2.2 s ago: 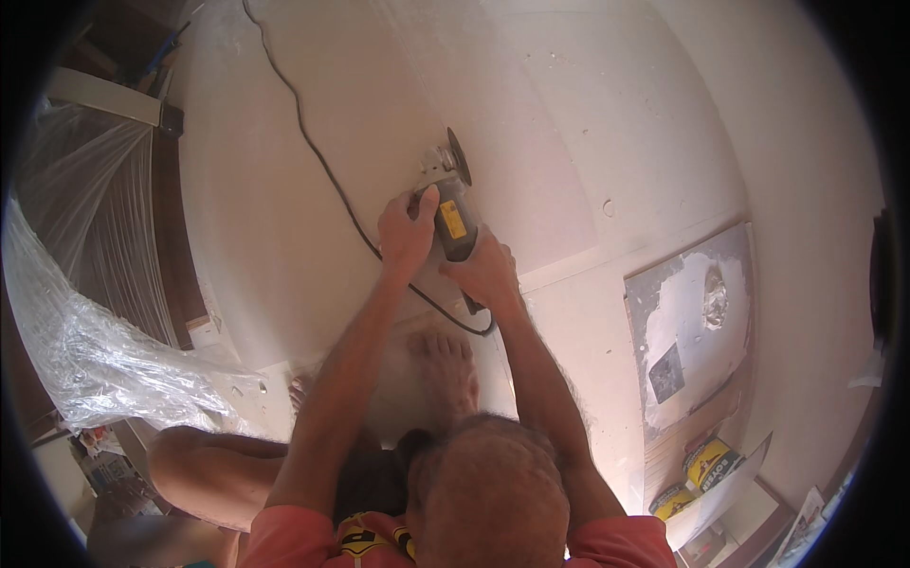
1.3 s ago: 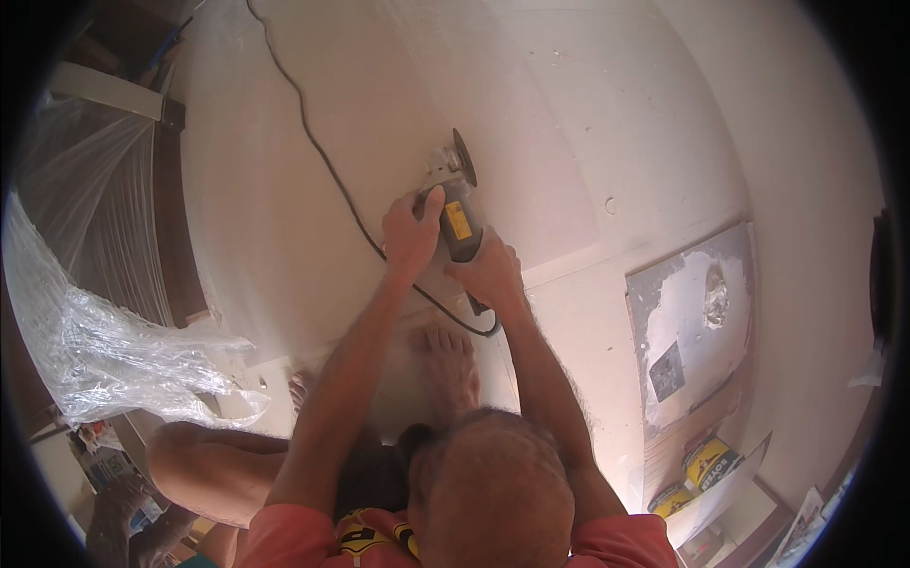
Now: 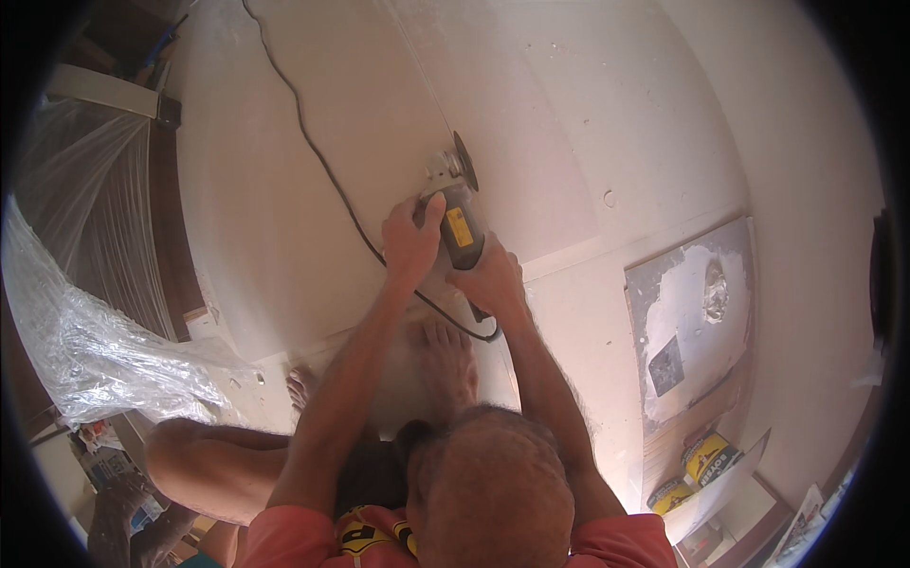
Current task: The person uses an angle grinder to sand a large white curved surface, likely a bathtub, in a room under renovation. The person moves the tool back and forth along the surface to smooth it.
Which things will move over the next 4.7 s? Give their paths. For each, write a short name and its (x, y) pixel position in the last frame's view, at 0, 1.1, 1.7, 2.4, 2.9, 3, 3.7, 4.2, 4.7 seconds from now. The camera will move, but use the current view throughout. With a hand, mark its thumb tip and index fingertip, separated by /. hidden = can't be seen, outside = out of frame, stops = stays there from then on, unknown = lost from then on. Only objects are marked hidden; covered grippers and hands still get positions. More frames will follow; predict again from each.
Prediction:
angle grinder with yellow label: (458, 217) (461, 226) (463, 232) (465, 236) (465, 240) (467, 243) (468, 250) (456, 205) (432, 153)
left hand: (440, 198)/(420, 198) (441, 206)/(422, 206) (443, 211)/(424, 208) (446, 217)/(427, 213) (447, 222)/(426, 217) (447, 225)/(426, 219) (449, 231)/(428, 228) (367, 231)/(357, 225) (332, 334)/(338, 331)
right hand: (451, 277)/(477, 253) (454, 287)/(480, 262) (456, 290)/(481, 264) (457, 296)/(481, 270) (458, 298)/(484, 273) (459, 301)/(485, 275) (461, 307)/(485, 282) (451, 267)/(475, 241) (423, 217)/(439, 195)

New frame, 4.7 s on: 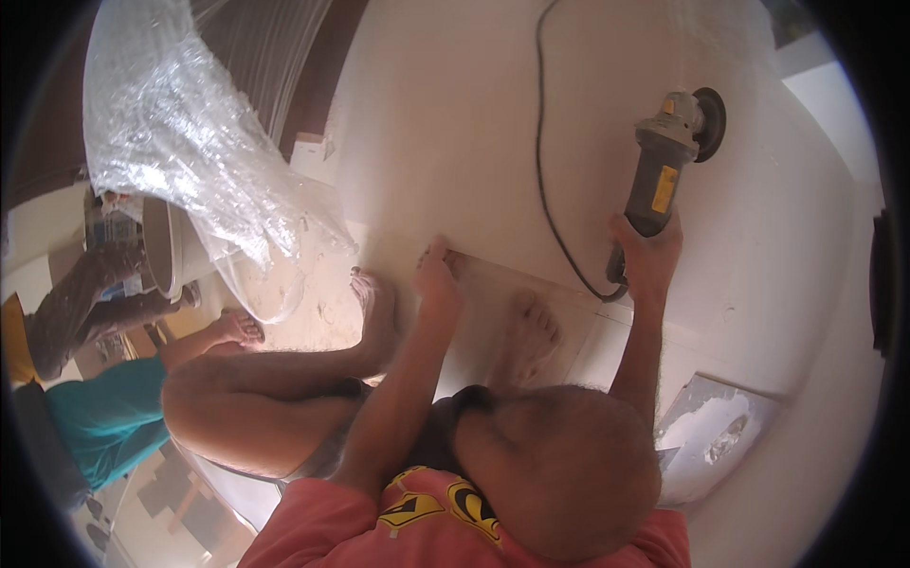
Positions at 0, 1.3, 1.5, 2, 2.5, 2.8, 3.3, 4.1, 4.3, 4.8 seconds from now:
angle grinder with yellow label: (660, 173) (740, 330) (692, 321) (682, 318) (636, 282) (630, 290) (600, 326) (584, 309) (585, 333) (580, 345)
black power cord: (539, 163) (539, 163) (539, 163) (491, 135) (650, 298) (650, 298) (557, 138) (650, 319) stops
left hand: (437, 238)/(440, 238) (624, 313)/(635, 298) (556, 251)/(556, 234) (435, 235)/(452, 199) (449, 263)/(459, 243) (542, 209)/(544, 170) (541, 139)/(525, 117) (566, 286)/(569, 271) (591, 322)/(580, 296) (585, 336)/(572, 312)
right hand: (616, 217)/(636, 208) (667, 348)/(696, 347) (630, 345)/(658, 340) (619, 339)/(639, 326) (582, 306)/(607, 299) (574, 315)/(603, 307) (538, 359)/(568, 343) (547, 348)/(582, 337) (545, 368)/(577, 357) (546, 378)/(576, 372)

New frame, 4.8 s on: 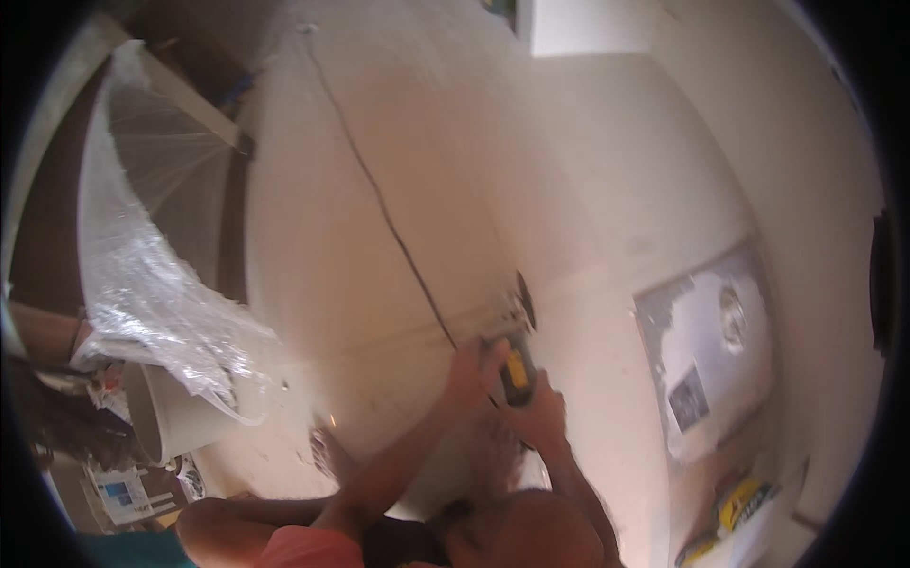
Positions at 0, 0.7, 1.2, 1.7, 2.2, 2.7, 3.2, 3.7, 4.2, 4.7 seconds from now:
angle grinder with yellow label: (512, 358) (503, 321) (484, 269) stops
left hand: (504, 345)/(488, 340) (492, 306)/(475, 296) (469, 248)/(458, 244) (468, 249)/(452, 243) (471, 249)/(458, 246) (472, 251)/(458, 247) (473, 244)/(457, 252) stops
right hand: (504, 404)/(530, 383) (487, 366)/(517, 345) (479, 320)/(501, 297) stops

